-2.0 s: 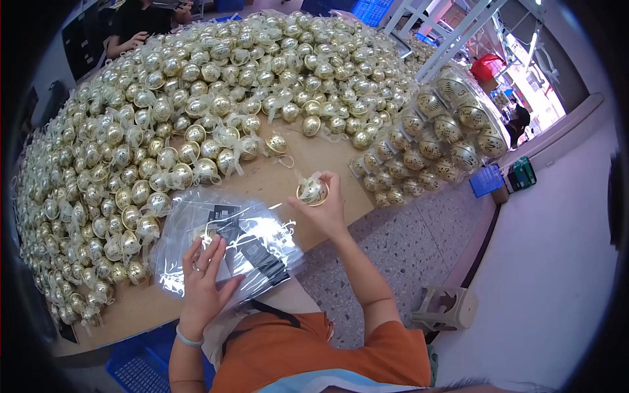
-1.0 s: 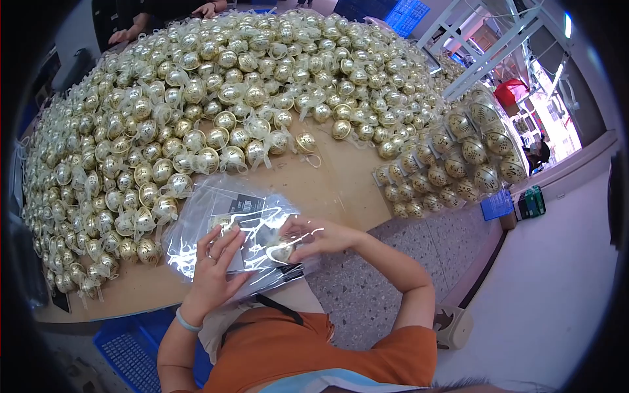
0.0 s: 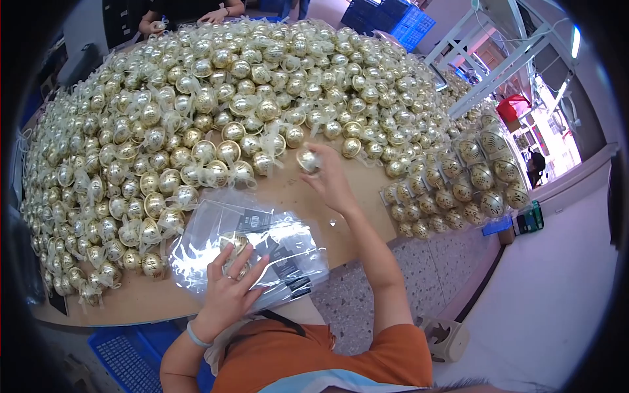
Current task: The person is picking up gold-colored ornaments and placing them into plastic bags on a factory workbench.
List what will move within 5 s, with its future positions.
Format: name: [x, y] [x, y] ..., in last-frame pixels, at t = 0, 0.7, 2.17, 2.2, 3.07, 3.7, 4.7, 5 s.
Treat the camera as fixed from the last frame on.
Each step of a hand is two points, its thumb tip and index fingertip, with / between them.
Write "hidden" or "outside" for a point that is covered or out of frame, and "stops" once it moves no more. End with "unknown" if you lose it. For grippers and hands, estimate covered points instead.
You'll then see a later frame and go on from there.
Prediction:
gold ornament with ribbon: [310, 159] [345, 222] hidden hidden [260, 235] stops
gold ornament with ribbon: [262, 163] [262, 163] [271, 153] [287, 157] [308, 253] [267, 261] stops
gold ornament with ribbon: [314, 159] [314, 159] [314, 159] [314, 159] [314, 159] [314, 161] [352, 221] [320, 242]
left hand: [259, 289]/[266, 260] [259, 285]/[259, 251] [259, 283]/[269, 254] [261, 281]/[271, 253] [256, 286]/[266, 251] [260, 284]/[275, 258] [273, 282]/[272, 259] [275, 281]/[279, 248]
right hand: [301, 176]/[310, 149] [339, 236]/[346, 204] [272, 163]/[277, 153] [285, 165]/[288, 154] [314, 267]/[302, 239] [324, 163]/[306, 148] [344, 233]/[353, 203] [321, 255]/[327, 218]

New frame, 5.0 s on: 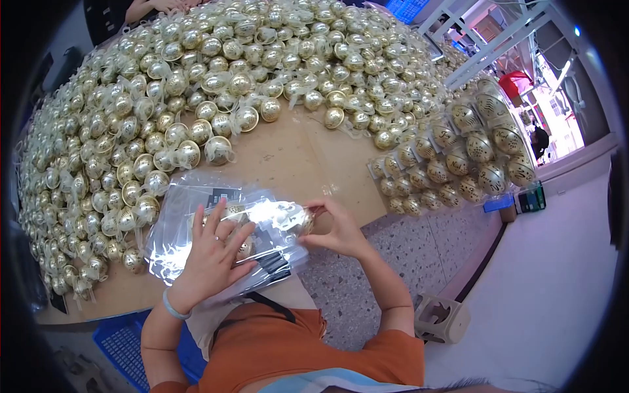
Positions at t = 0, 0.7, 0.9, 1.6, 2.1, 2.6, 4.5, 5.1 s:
clear plastic bag with black label: [248, 234] [244, 232] [242, 231] [244, 228] [240, 231] [247, 230] [229, 250] [225, 260]
gold ornament with ribbon: [300, 222] [255, 210] [256, 208] [256, 210] [253, 211] [251, 208] hidden hidden
gold ornament with ribbon: hidden hidden hidden [307, 75] [328, 116] [316, 194] [245, 255] [241, 268]
left hand: [251, 265]/[252, 230] [248, 264]/[259, 237] [250, 266]/[260, 238] [250, 267]/[260, 239] [250, 263]/[260, 235] [249, 261]/[256, 229] [239, 281]/[207, 263] [226, 295]/[183, 266]
right hand: [301, 237]/[306, 196] [305, 107]/[320, 83] [306, 71]/[334, 52] [295, 81]/[318, 69] [318, 127]/[335, 105] [304, 212]/[319, 184] [278, 239]/[279, 198] [256, 294]/[237, 265]

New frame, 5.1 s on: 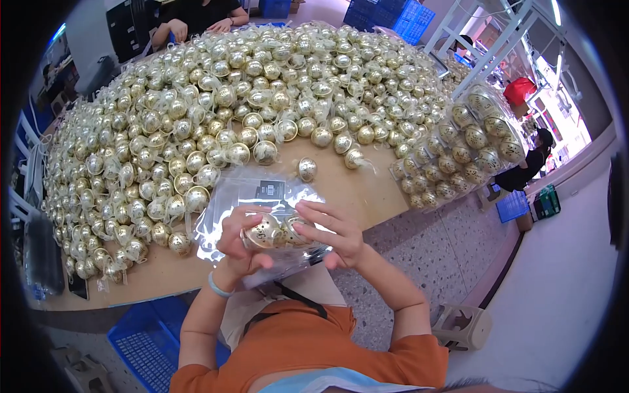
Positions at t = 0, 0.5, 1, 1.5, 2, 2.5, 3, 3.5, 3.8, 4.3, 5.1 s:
clear plastic bag with black label: [280, 231] [270, 235] [262, 225] [252, 191] [315, 241] [403, 202] [388, 194] stops
clear plastic bag with black label: hidden hidden hidden hidden hidden [266, 207] [268, 220] [273, 224] [305, 230] [277, 231] [243, 236]
left hand: [280, 259]/[249, 226] [255, 235]/[226, 209] [246, 237]/[232, 225] [267, 238]/[267, 259] [311, 244]/[313, 241] [397, 223]/[397, 183] [272, 243]/[249, 202] [248, 194]/[254, 178] [259, 214]/[278, 200] [272, 233]/[272, 205] [230, 248]/[193, 199]
right hand: [308, 255]/[294, 229] [285, 258]/[277, 216] [291, 232]/[288, 220] [299, 224]/[299, 219] [334, 245]/[318, 214] [413, 225]/[430, 210] [410, 213]/[405, 210] [303, 206]/[312, 185] [305, 238]/[287, 212] [283, 222]/[297, 199] [274, 237]/[281, 203]

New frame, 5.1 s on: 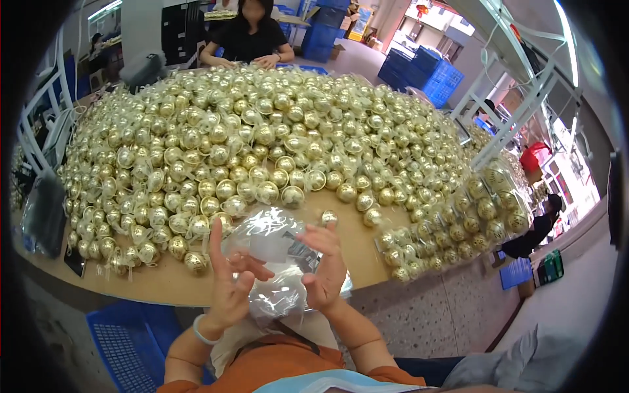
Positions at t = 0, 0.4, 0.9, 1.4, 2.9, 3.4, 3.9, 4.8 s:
clear plastic bag with black label: [278, 270] [279, 272] [280, 287] [286, 294] [283, 316] [273, 313] [262, 273] [292, 266]
gold ornament with ribbon: hidden hidden hidden hidden hidden hidden [242, 203] [350, 258]
left hand: [254, 277]/[224, 224] [258, 268]/[250, 267] [264, 308]/[261, 284] [252, 290]/[254, 290] [302, 345]/[261, 345] [293, 341]/[255, 333] [204, 278]/[204, 276] [285, 296]/[289, 264]
right hand: [299, 276]/[309, 247] [303, 273]/[287, 236] [301, 317]/[291, 283] [290, 298]/[296, 292] [292, 311]/[285, 288] [293, 337]/[278, 307] [251, 208]/[230, 195] [353, 270]/[355, 234]

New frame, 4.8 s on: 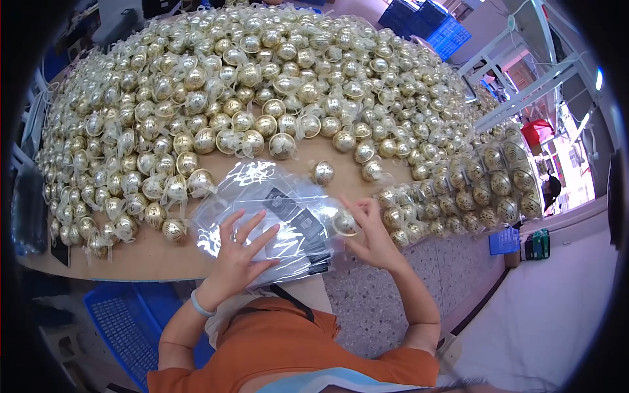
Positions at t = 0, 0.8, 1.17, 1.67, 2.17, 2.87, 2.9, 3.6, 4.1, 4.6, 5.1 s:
gold ornament with ribbon: [322, 173] [322, 173] [322, 173] [322, 173] [322, 173] [322, 173] [322, 173] [351, 179] [328, 241] [283, 212] [279, 209]
gold ornament with ribbon: [345, 221] [254, 220] [256, 222] hidden hidden [251, 223] [251, 222] [251, 219] [253, 217] [253, 215] [249, 213]
gold ornament with ribbon: [282, 146] [282, 146] [282, 146] [321, 148] [387, 204] [263, 244] [260, 244] hidden hidden hidden hidden
left hand: [274, 264]/[277, 229] [268, 267]/[272, 227] [266, 269]/[275, 230] [281, 260]/[280, 220] [286, 259]/[283, 215] [265, 268]/[279, 234] [264, 267]/[278, 233] [267, 265]/[277, 230] [267, 266]/[275, 223] [264, 263]/[287, 233] [267, 261]/[287, 227]
right hand: [348, 234]/[352, 194] [267, 234]/[262, 208] [340, 219]/[327, 205] [314, 159]/[327, 135] [376, 211]/[389, 197] [276, 256]/[267, 236] [286, 255]/[274, 238] [367, 173]/[352, 158] [328, 250]/[327, 219] [290, 227]/[289, 204] [367, 182]/[375, 164]

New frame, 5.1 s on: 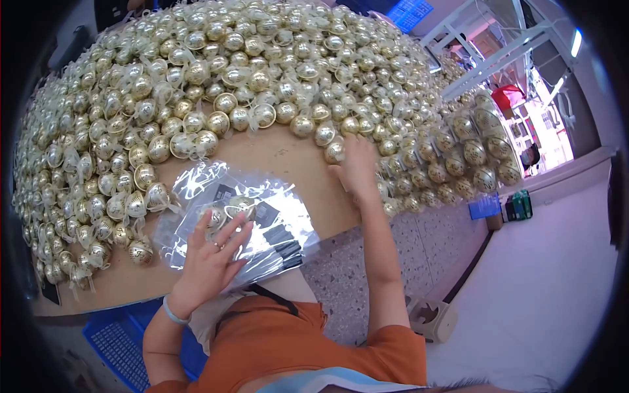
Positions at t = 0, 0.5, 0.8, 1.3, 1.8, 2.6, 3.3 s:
gold ornament with ribbon: [336, 153] [324, 188] [322, 181] [298, 204] [249, 232] hidden hidden
gold ornament with ribbon: [303, 126] [303, 126] [303, 126] [303, 126] [303, 126] [318, 162] [324, 201]
left hand: [239, 263]/[252, 226] [240, 262]/[249, 225] [240, 262]/[249, 225] [239, 262]/[250, 224] [242, 262]/[260, 236] [260, 261]/[264, 237] [261, 256]/[261, 225]
right hand: [332, 166]/[338, 146] [314, 199]/[333, 173] [316, 196]/[332, 170] [300, 214]/[308, 187] [263, 246]/[258, 226] [320, 172]/[323, 146] [314, 207]/[334, 182]

